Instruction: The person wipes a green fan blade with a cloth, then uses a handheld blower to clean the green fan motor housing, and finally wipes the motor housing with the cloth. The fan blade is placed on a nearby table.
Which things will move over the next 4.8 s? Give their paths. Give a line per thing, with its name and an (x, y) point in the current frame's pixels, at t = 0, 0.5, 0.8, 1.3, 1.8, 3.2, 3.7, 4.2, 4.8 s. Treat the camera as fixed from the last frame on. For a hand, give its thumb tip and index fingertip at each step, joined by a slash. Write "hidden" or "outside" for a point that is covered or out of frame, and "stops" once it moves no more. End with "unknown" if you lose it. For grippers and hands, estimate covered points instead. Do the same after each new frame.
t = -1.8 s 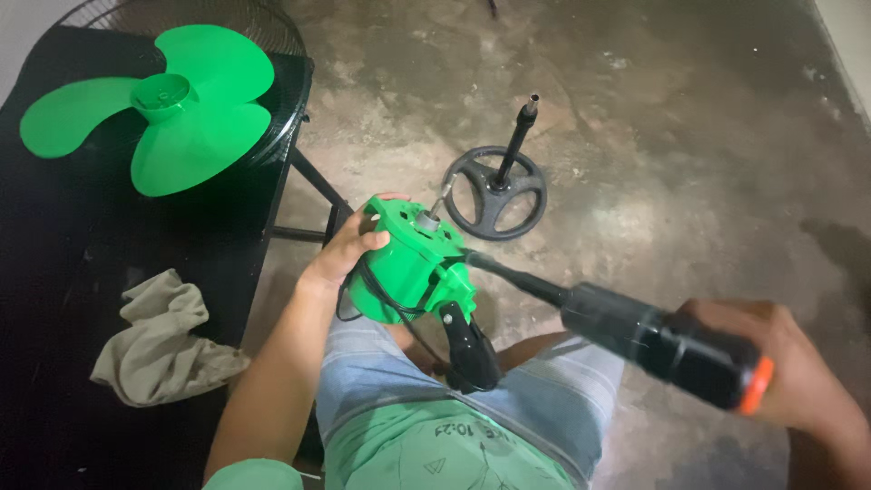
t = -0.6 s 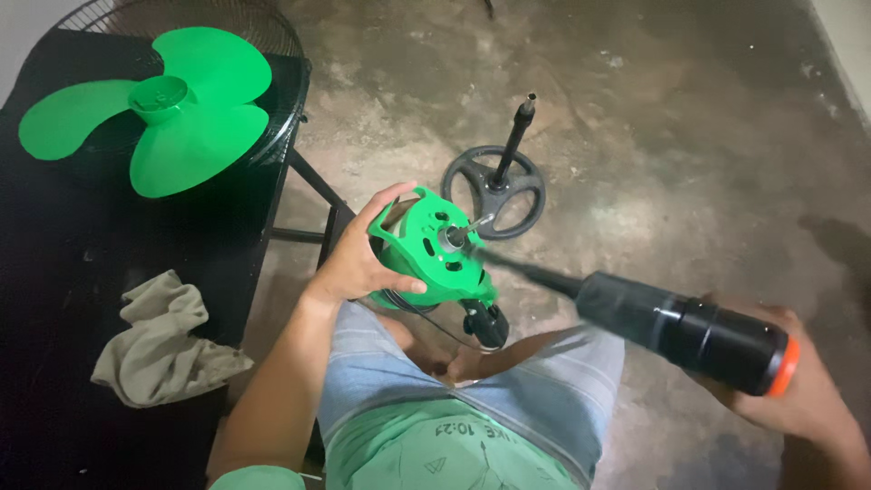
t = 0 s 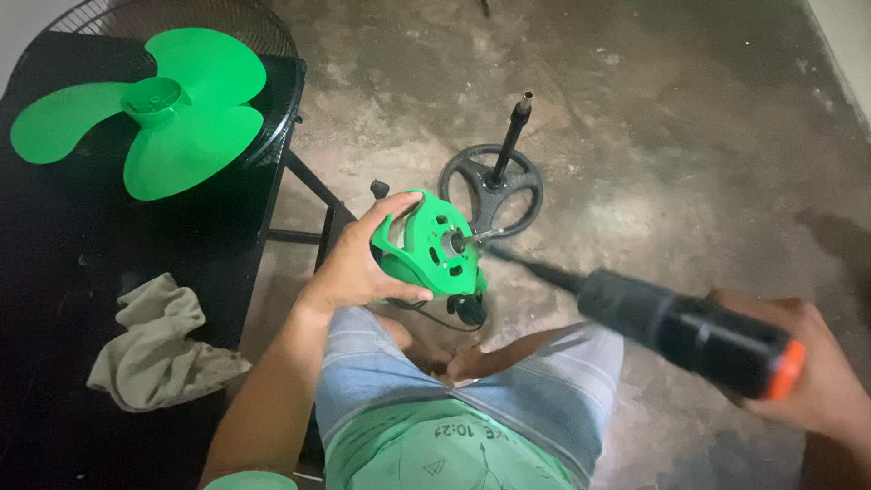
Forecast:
green fan motor housing: (427, 250) (435, 256) (441, 259) (448, 260) (439, 263) (494, 286) (475, 303) (439, 246) (435, 230)
black handheld blower with orange cap: (667, 324) (665, 308) (670, 301) (649, 310) (625, 351) (573, 249) (516, 248) (557, 317) (485, 310)
left hand: (427, 300)/(420, 196) (425, 311)/(420, 204) (430, 313)/(428, 208) (436, 311)/(439, 204) (428, 311)/(431, 212) (469, 298)/(458, 248) (455, 310)/(464, 273) (420, 266)/(411, 237) (420, 260)/(407, 229)
right hand: (714, 381)/(715, 356) (700, 371)/(700, 347) (706, 361)/(705, 335) (717, 374)/(707, 334) (702, 388)/(680, 341) (548, 282)/(558, 270) (509, 279)/(516, 262) (543, 362)/(546, 348) (478, 351)/(472, 336)

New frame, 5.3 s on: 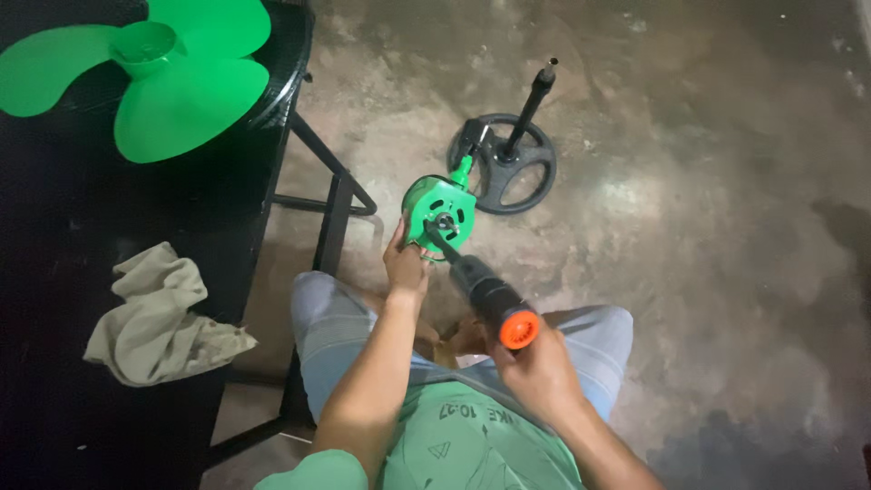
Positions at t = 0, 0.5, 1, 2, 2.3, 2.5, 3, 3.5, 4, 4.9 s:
green fan motor housing: (438, 212) (435, 214) (435, 219) (441, 225) (436, 223) (435, 220) (434, 217) (432, 221) (429, 231) (432, 231)
black handheld blower with orange cap: (489, 293) (496, 280) (529, 272) (539, 278) (540, 276) (532, 285) (529, 288) (541, 296) (566, 288) (569, 282)
left hand: (420, 239)/(407, 208) (415, 242)/(407, 210) (416, 248)/(409, 214) (414, 249)/(411, 215) (409, 250)/(407, 214) (411, 242)/(405, 212) (408, 243)/(401, 211) (411, 246)/(402, 210) (407, 254)/(400, 218) (401, 252)/(405, 219)
right hand: (491, 339)/(499, 318) (496, 330)/(492, 311) (523, 319)/(526, 321) (548, 324)/(560, 305) (554, 318)/(564, 302) (552, 329)/(556, 318) (544, 332)/(546, 319) (555, 337)/(562, 308) (572, 338)/(580, 319) (577, 332)/(582, 309)

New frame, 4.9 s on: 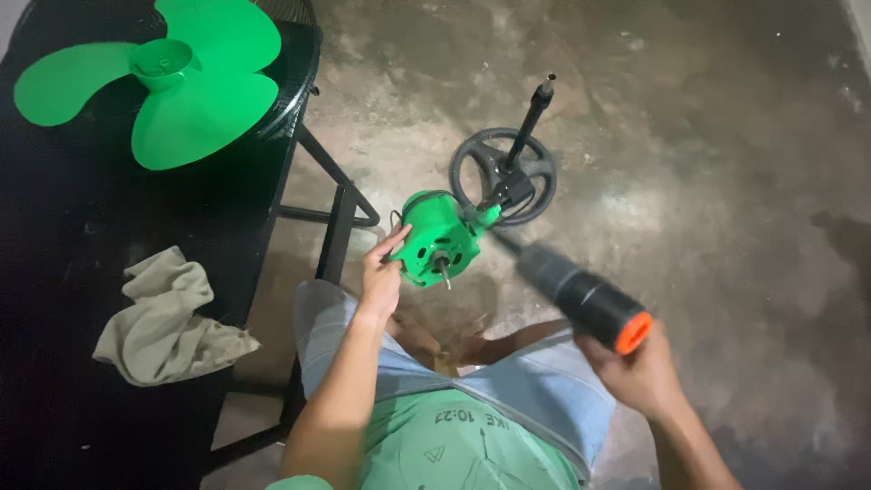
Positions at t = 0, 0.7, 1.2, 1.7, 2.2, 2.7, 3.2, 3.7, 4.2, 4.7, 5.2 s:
green fan motor housing: (437, 238) (439, 230) (434, 242) (434, 236) (418, 248) (420, 257) (427, 232) (433, 266) (451, 261) (410, 241) (409, 229)
black handheld blower with orange cap: (572, 290) (549, 316) (635, 316) (612, 342) (690, 361) (651, 336) (632, 325) (682, 271) (557, 226) (584, 245) (582, 241)
left hand: (406, 258)/(411, 227) (400, 262)/(416, 227) (396, 268)/(400, 237) (391, 265)/(399, 229) (385, 255)/(395, 251) (382, 259)/(394, 250) (403, 259)/(408, 254) (404, 271)/(404, 274) (409, 266)/(422, 260) (377, 241)/(384, 236) (361, 229)/(363, 226)
right hand: (579, 340)/(584, 317) (573, 363)/(576, 345) (624, 364)/(638, 370) (616, 401)/(619, 380) (690, 419)/(698, 401) (647, 395)/(651, 374) (625, 374)/(634, 367) (643, 317)/(665, 308) (511, 258)/(518, 255) (559, 268)/(573, 257) (551, 272)/(557, 265)

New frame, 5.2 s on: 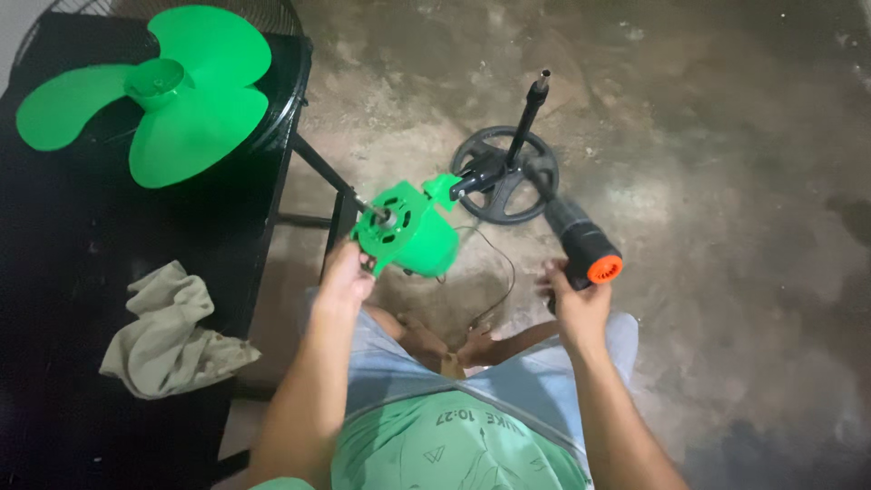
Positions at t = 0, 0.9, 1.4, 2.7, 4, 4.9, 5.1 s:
green fan motor housing: (410, 233) (463, 272) (455, 252) (419, 245) (399, 206) (393, 191) (381, 189)
black handheld blower with orange cap: (580, 237) (625, 184) (658, 193) (623, 184) (610, 336) (564, 256) (564, 244)
left hand: (362, 234)/(364, 231) (401, 264)/(409, 267) (403, 277)/(408, 223) (422, 262)/(410, 221) (361, 210)/(390, 190) (361, 196)/(385, 179) (355, 193)/(372, 172)
right hand: (550, 269)/(556, 262) (563, 228)/(606, 185) (585, 227)/(629, 197) (560, 243)/(597, 193) (606, 396)/(616, 378) (582, 317)/(589, 313) (579, 300)/(586, 295)

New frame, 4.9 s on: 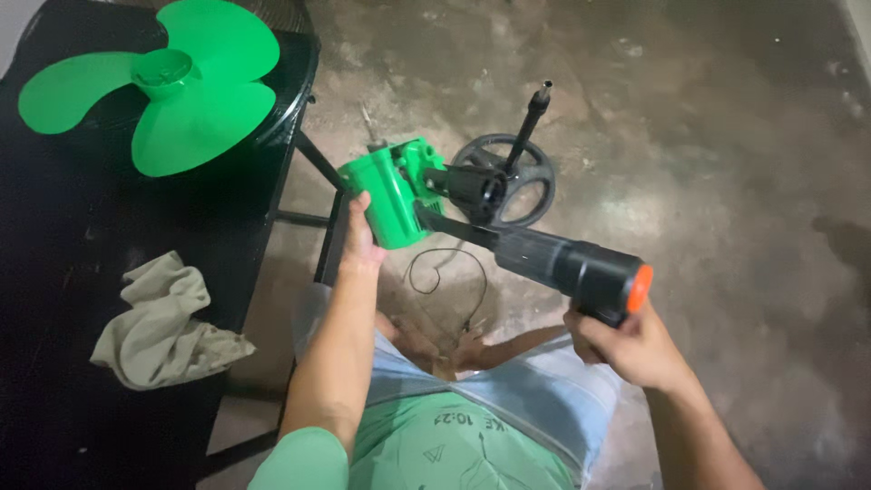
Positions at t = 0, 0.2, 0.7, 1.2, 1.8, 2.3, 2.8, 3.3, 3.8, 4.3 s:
green fan motor housing: (392, 195) (380, 193) (365, 196) (376, 198) (384, 194) (394, 191) (403, 178) (416, 184) (412, 185) (410, 192)
black handheld blower with orange cap: (561, 264) (561, 252) (547, 242) (552, 256) (583, 261) (573, 264) (662, 268) (538, 307) (551, 304) (529, 321)
left hand: (360, 199)/(384, 183) (354, 195)/(371, 176) (338, 198)/(362, 182) (347, 196)/(370, 182) (349, 194)/(376, 177) (366, 187)/(388, 176) (365, 161)/(402, 159) (384, 164)/(418, 162) (382, 162)/(419, 162) (382, 173)/(416, 177)
right hand: (577, 324)/(584, 321) (574, 307)/(581, 302) (566, 297)/(570, 294) (571, 309)/(577, 308) (600, 317)/(600, 312) (587, 322)/(588, 313) (646, 320)/(649, 307) (563, 357)/(570, 326) (568, 350)/(577, 324) (555, 357)/(557, 335)

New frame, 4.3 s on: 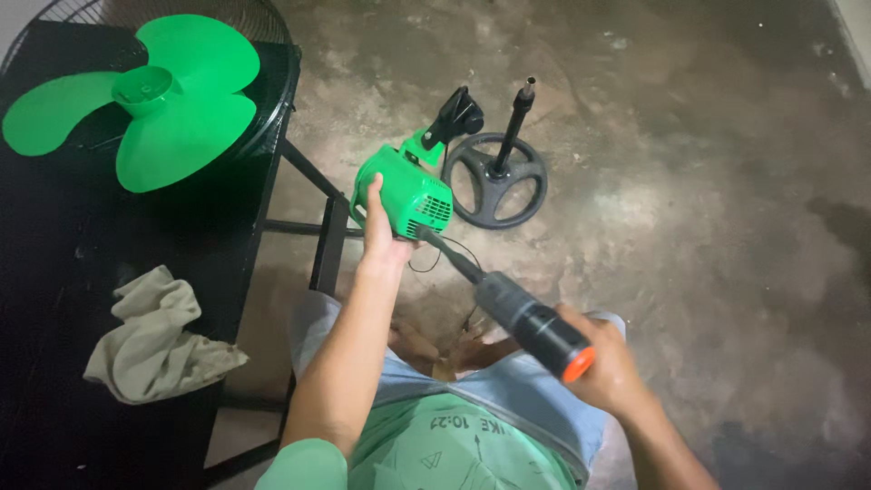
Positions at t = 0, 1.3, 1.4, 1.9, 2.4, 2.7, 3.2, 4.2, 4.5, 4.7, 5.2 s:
green fan motor housing: (404, 192) (433, 248) (439, 257) (444, 254) (430, 257) (433, 257) (423, 261) (418, 244) (423, 254) (407, 248) (420, 262)
black handheld blower with orange cap: (525, 317) (522, 253) (474, 244) (87, 334) (31, 466) (39, 457) (11, 454) stops
off-white cloth: (155, 343) (155, 343) (155, 343) (155, 343) (155, 343) (155, 343) (155, 323) (421, 284) (430, 224) (435, 294) (477, 253)
left hand: (375, 174)/(410, 176) (418, 238)/(421, 236) (424, 245)/(425, 241) (431, 243)/(415, 260) (415, 243)/(395, 253) (419, 248)/(395, 257) (414, 254)/(385, 252) (418, 253)/(384, 232) (429, 250)/(386, 225) (412, 243)/(359, 221) (444, 269)/(365, 216)
right hand: (552, 353)/(554, 331) (544, 302)/(538, 281) (495, 284)/(493, 268) (157, 320)/(161, 307) (68, 446)/(111, 421) (80, 441)/(127, 413) (193, 384)/(141, 355) (441, 308)/(421, 265) (452, 254)/(445, 205) (460, 320)/(449, 282) (499, 275)/(505, 240)

